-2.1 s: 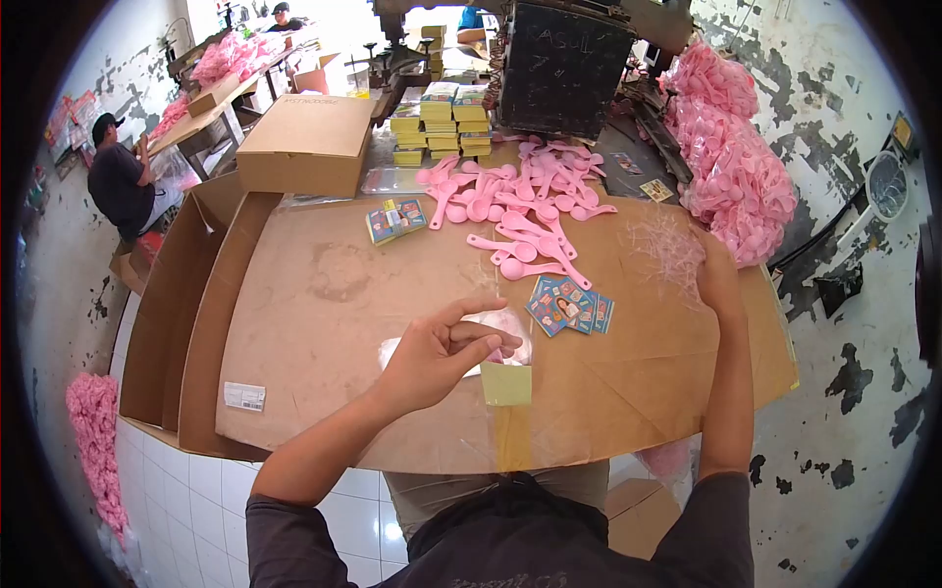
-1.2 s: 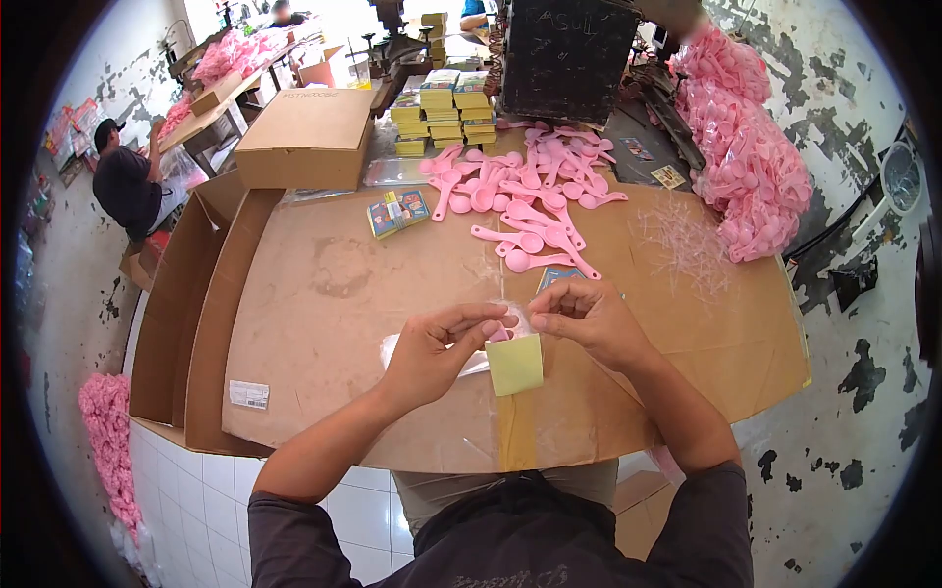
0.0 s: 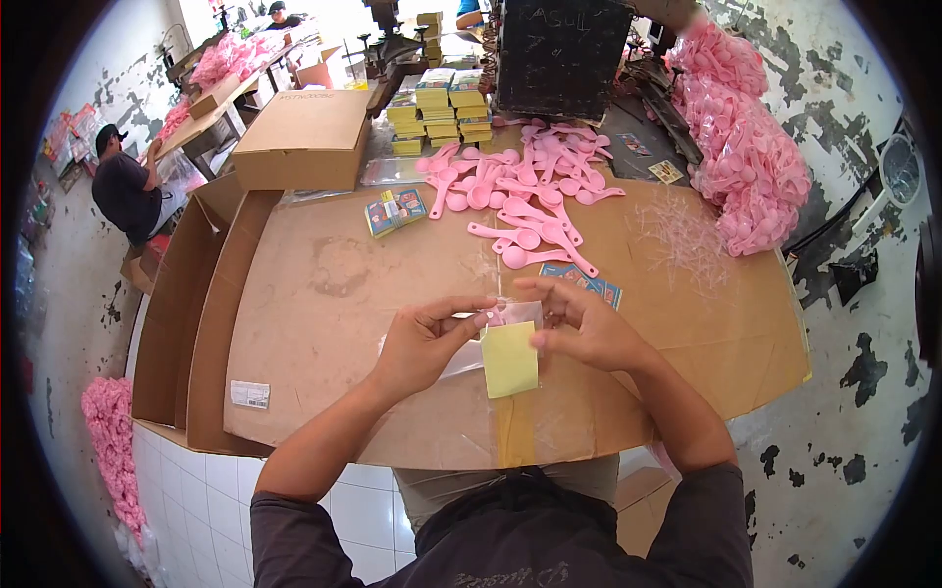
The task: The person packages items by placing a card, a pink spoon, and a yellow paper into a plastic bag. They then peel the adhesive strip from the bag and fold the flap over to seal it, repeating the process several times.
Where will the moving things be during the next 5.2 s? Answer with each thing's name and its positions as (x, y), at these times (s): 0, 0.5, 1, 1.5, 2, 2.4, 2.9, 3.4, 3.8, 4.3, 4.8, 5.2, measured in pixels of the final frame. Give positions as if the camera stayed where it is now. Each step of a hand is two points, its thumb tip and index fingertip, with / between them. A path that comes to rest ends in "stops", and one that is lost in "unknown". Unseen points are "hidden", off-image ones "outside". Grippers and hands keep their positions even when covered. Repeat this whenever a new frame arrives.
clear bag packed with card and pink spoon: (511, 353) (455, 288) (191, 300) hidden hidden hidden hidden hidden hidden hidden hidden hidden
blue picture card with yellow back: (577, 279) (577, 279) (577, 279) (566, 279) (512, 334) (532, 261) (498, 295) (446, 353) (411, 348) (430, 361) (430, 377) (427, 398)
clear plastic bag: hidden (457, 348) (457, 348) (466, 340) (448, 340) (456, 354) (466, 358) (470, 361) (460, 353) (466, 358) (472, 363) (476, 373)
pink plastic spoon: (567, 247) (567, 247) (567, 247) (567, 247) (567, 247) (567, 247) (567, 247) (567, 247) (544, 243) (534, 282) (519, 318) (503, 316)
left hand: (482, 319)/(492, 303) (426, 286)/(433, 273) (444, 299)/(443, 274) (465, 315)/(462, 309) (450, 292)/(449, 278) (477, 312)/(465, 280) (490, 341)/(492, 297) (485, 325)/(491, 300) (474, 313)/(480, 296) (483, 323)/(489, 300) (488, 333)/(495, 315) (493, 335)/(504, 315)
right hand: (530, 332)/(519, 303) (559, 279)/(551, 259) (573, 295)/(583, 269) (589, 272)/(588, 266) (534, 328)/(530, 319) (568, 273)/(564, 264) (538, 307)/(542, 290) (562, 248)/(566, 242) (562, 251)/(560, 240) (550, 281)/(544, 266) (536, 313)/(530, 302) (511, 257)/(509, 243)

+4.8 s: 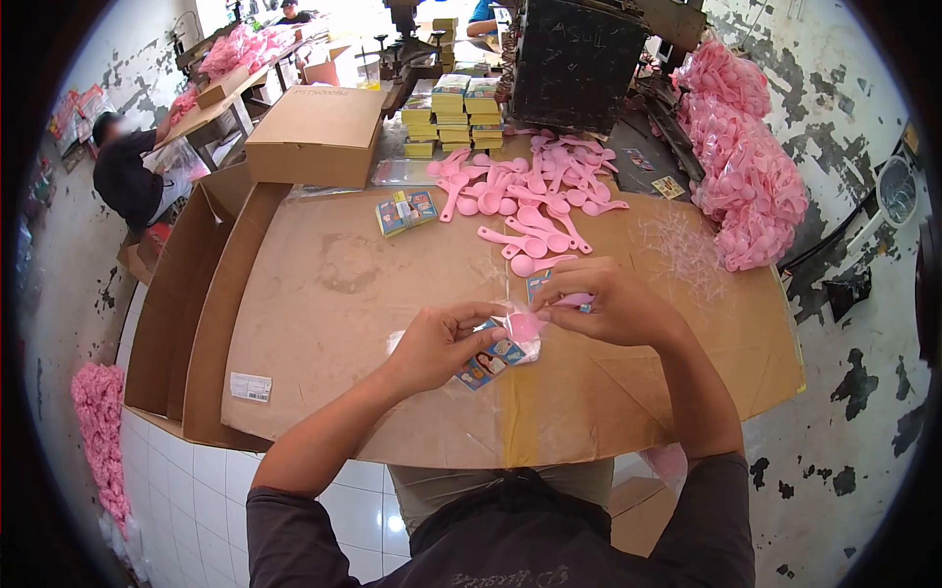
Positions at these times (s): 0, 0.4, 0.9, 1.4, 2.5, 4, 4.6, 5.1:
blue picture card with yellow back: (490, 357) (493, 368) (491, 376) (496, 389) (498, 384) (525, 351) (526, 357) (524, 363)
clear plastic bag: (486, 362) (490, 371) (490, 378) (493, 384) (496, 377) (527, 345) (529, 350) (527, 357)
pink plastic spoon: (542, 316) (528, 313) (531, 328) (490, 377) hidden (529, 314) (530, 319) (528, 322)
left hand: (500, 334)/(506, 317) (506, 336)/(515, 317) (510, 338)/(520, 320) (500, 342)/(521, 312) (499, 348)/(499, 298) (498, 325)/(506, 308) (489, 331)/(505, 320) (499, 327)/(504, 320)
right hand: (549, 315)/(543, 304) (529, 261)/(525, 247) (528, 276)/(520, 256) (535, 344)/(516, 336) (513, 311)/(508, 299) (543, 317)/(535, 305) (551, 321)/(543, 314) (547, 325)/(541, 321)

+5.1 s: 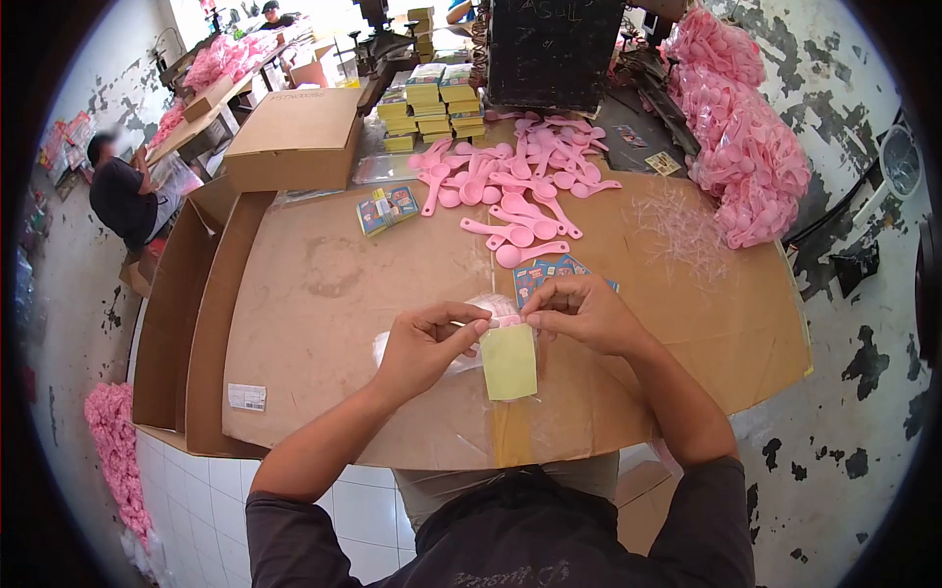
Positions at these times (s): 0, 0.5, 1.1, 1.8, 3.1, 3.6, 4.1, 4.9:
blue picture card with yellow back: (509, 362) (508, 358) (476, 317) hidden hidden hidden hidden hidden
clear plastic bag: (509, 356) (508, 352) (473, 311) hidden hidden hidden hidden hidden
blue picture card with yellow back: (545, 273) (545, 273) (545, 273) (554, 282) (520, 313) (514, 320) (478, 350) (475, 348)
clear plastic bag: hidden hidden (429, 367) (429, 367) (458, 363) stops
pink plastic spoon: (562, 216) (562, 216) (562, 216) (562, 216) (562, 216) (562, 216) (553, 211) (546, 285)
left hand: (480, 325)/(487, 317) (484, 326)/(483, 306) (448, 316)/(452, 305) (463, 321)/(459, 297) (480, 331)/(481, 286) (486, 341)/(493, 299) (483, 329)/(490, 301) (477, 317)/(487, 301)
right hand: (531, 320)/(525, 316) (533, 310)/(522, 294) (535, 292)/(523, 277) (568, 281)/(573, 257) (545, 301)/(536, 277) (532, 307)/(532, 271) (548, 243)/(542, 240) (565, 275)/(558, 269)

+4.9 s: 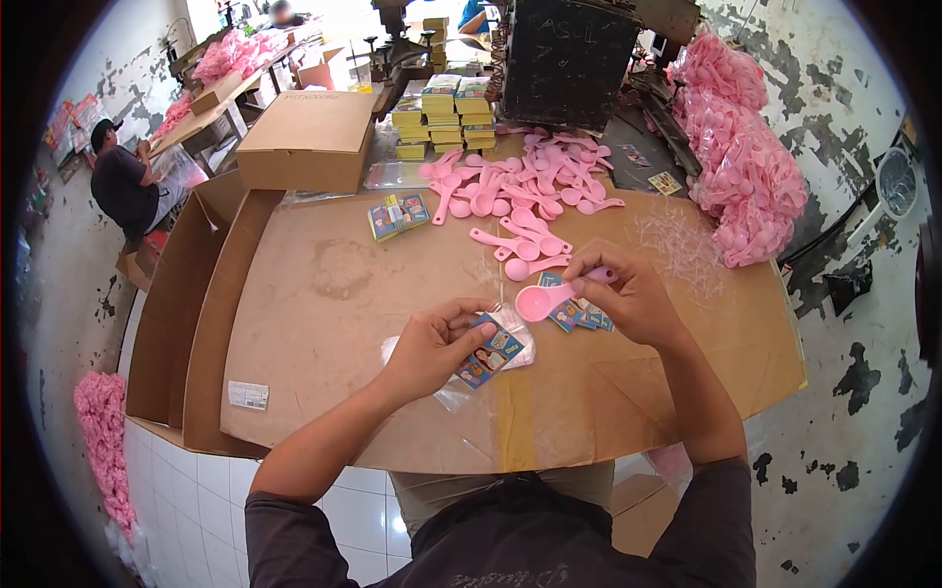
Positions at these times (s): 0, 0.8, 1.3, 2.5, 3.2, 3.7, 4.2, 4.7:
blue picture card with yellow back: (489, 353) (505, 391) (516, 366) (504, 398) (506, 396) (511, 375) stops
clear plastic bag: (477, 366) (504, 387) (511, 360) (506, 392) (506, 389) (512, 368) (517, 356) (519, 366)
pink plastic spoon: (556, 295) (496, 387) hidden hidden hidden hidden hidden (527, 404)
left hand: (491, 324)/(499, 310) (494, 345)/(513, 316) (504, 350)/(516, 313) (510, 360)/(519, 307) (504, 359)/(514, 311) (501, 337)/(502, 293) (499, 336)/(508, 314) (497, 340)/(509, 324)
right hand: (576, 287)/(570, 280) (532, 357)/(522, 350) (542, 329)/(529, 311) (560, 328)/(565, 311) (628, 253)/(630, 249) (632, 277)/(626, 248) (536, 336)/(528, 323) (542, 336)/(536, 325)

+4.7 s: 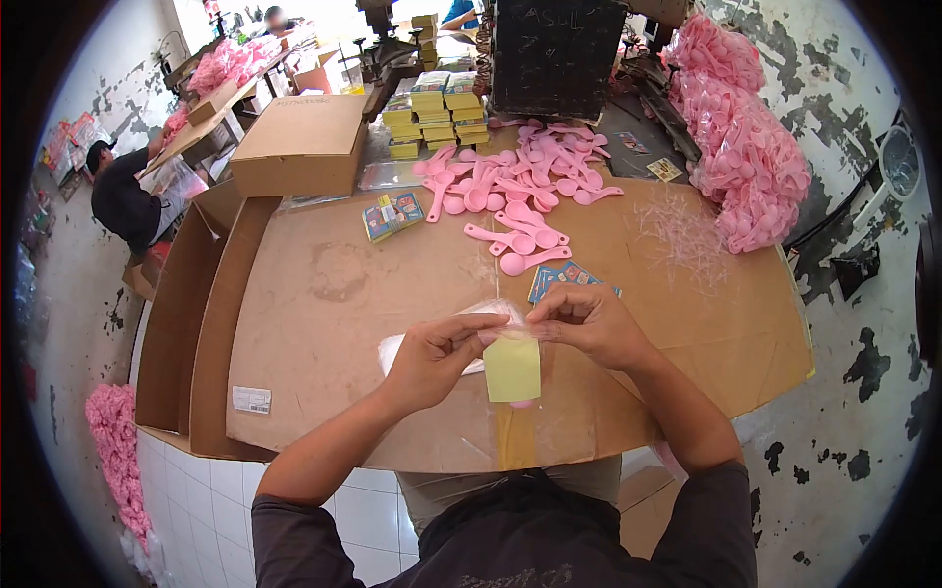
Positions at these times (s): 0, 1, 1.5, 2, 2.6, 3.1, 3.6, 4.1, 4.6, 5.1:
blue picture card with yellow back: (512, 369) (511, 357) (444, 280) hidden hidden hidden hidden hidden hidden hidden
clear plastic bag: (512, 363) (511, 355) (447, 280) hidden hidden hidden hidden hidden hidden hidden
pink plastic spoon: (521, 403) (520, 396) (474, 330) hidden hidden hidden hidden hidden hidden hidden
blue picture card with yellow back: (564, 276) (564, 276) (564, 276) (574, 291) (491, 357) (524, 281) (489, 333) (440, 365) (423, 353) (440, 366)
pink plastic spoon: (503, 238) (503, 238) (503, 238) (503, 238) (503, 238) (503, 238) (503, 238) (498, 238) (506, 263) (496, 287)
left hand: (490, 338)/(502, 321) (484, 333)/(501, 321) (425, 298)/(432, 279) (455, 316)/(455, 295) (451, 303)/(450, 295) (470, 318)/(462, 288) (486, 346)/(485, 297) (483, 333)/(477, 282) (476, 328)/(466, 275) (479, 336)/(479, 290)
right hand: (536, 332)/(530, 321) (538, 347)/(519, 312) (561, 282)/(555, 259) (581, 282)/(590, 269) (523, 346)/(514, 340) (563, 280)/(560, 269) (537, 320)/(537, 307) (509, 242)/(510, 242) (502, 262)/(495, 209) (497, 276)/(495, 223)

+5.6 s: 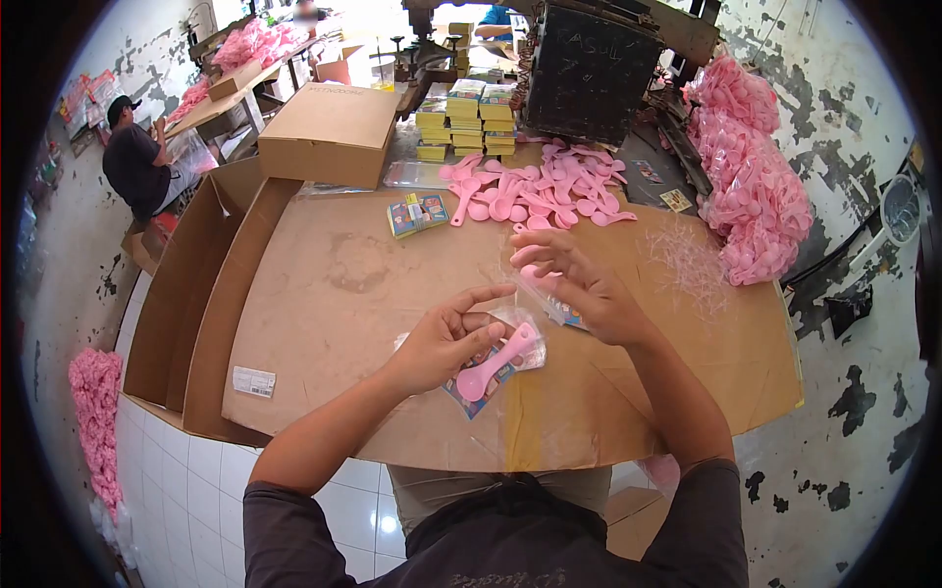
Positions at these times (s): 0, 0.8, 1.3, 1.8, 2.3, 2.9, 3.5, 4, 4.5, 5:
blue picture card with yellow back: (480, 378) (514, 376) (499, 392) (499, 383) (518, 378) (527, 364) (529, 370) (525, 360) (453, 271) hidden
clear plastic bag: (483, 372) (514, 365) (499, 383) (502, 375) (521, 370) (529, 355) (530, 361) (527, 352) (456, 268) hidden
pink plastic spoon: (493, 365) (518, 347) (511, 348) (505, 348) (520, 344) (524, 328) (526, 330) (522, 322) hidden hidden
left hand: (500, 328)/(509, 294) (513, 341)/(521, 291) (508, 351)/(510, 300) (502, 336)/(503, 295) (511, 332)/(514, 304) (503, 330)/(516, 313) (497, 331)/(514, 321) (498, 325)/(510, 307) (412, 262)/(423, 249) (476, 319)/(477, 298)
right hand: (544, 279)/(523, 274) (539, 316)/(535, 289) (521, 312)/(519, 296) (715, 250)/(710, 240) (557, 342)/(548, 313) (553, 327)/(543, 319) (554, 329)/(545, 325) (544, 348)/(532, 320) (599, 283)/(595, 264) (601, 305)/(603, 292)

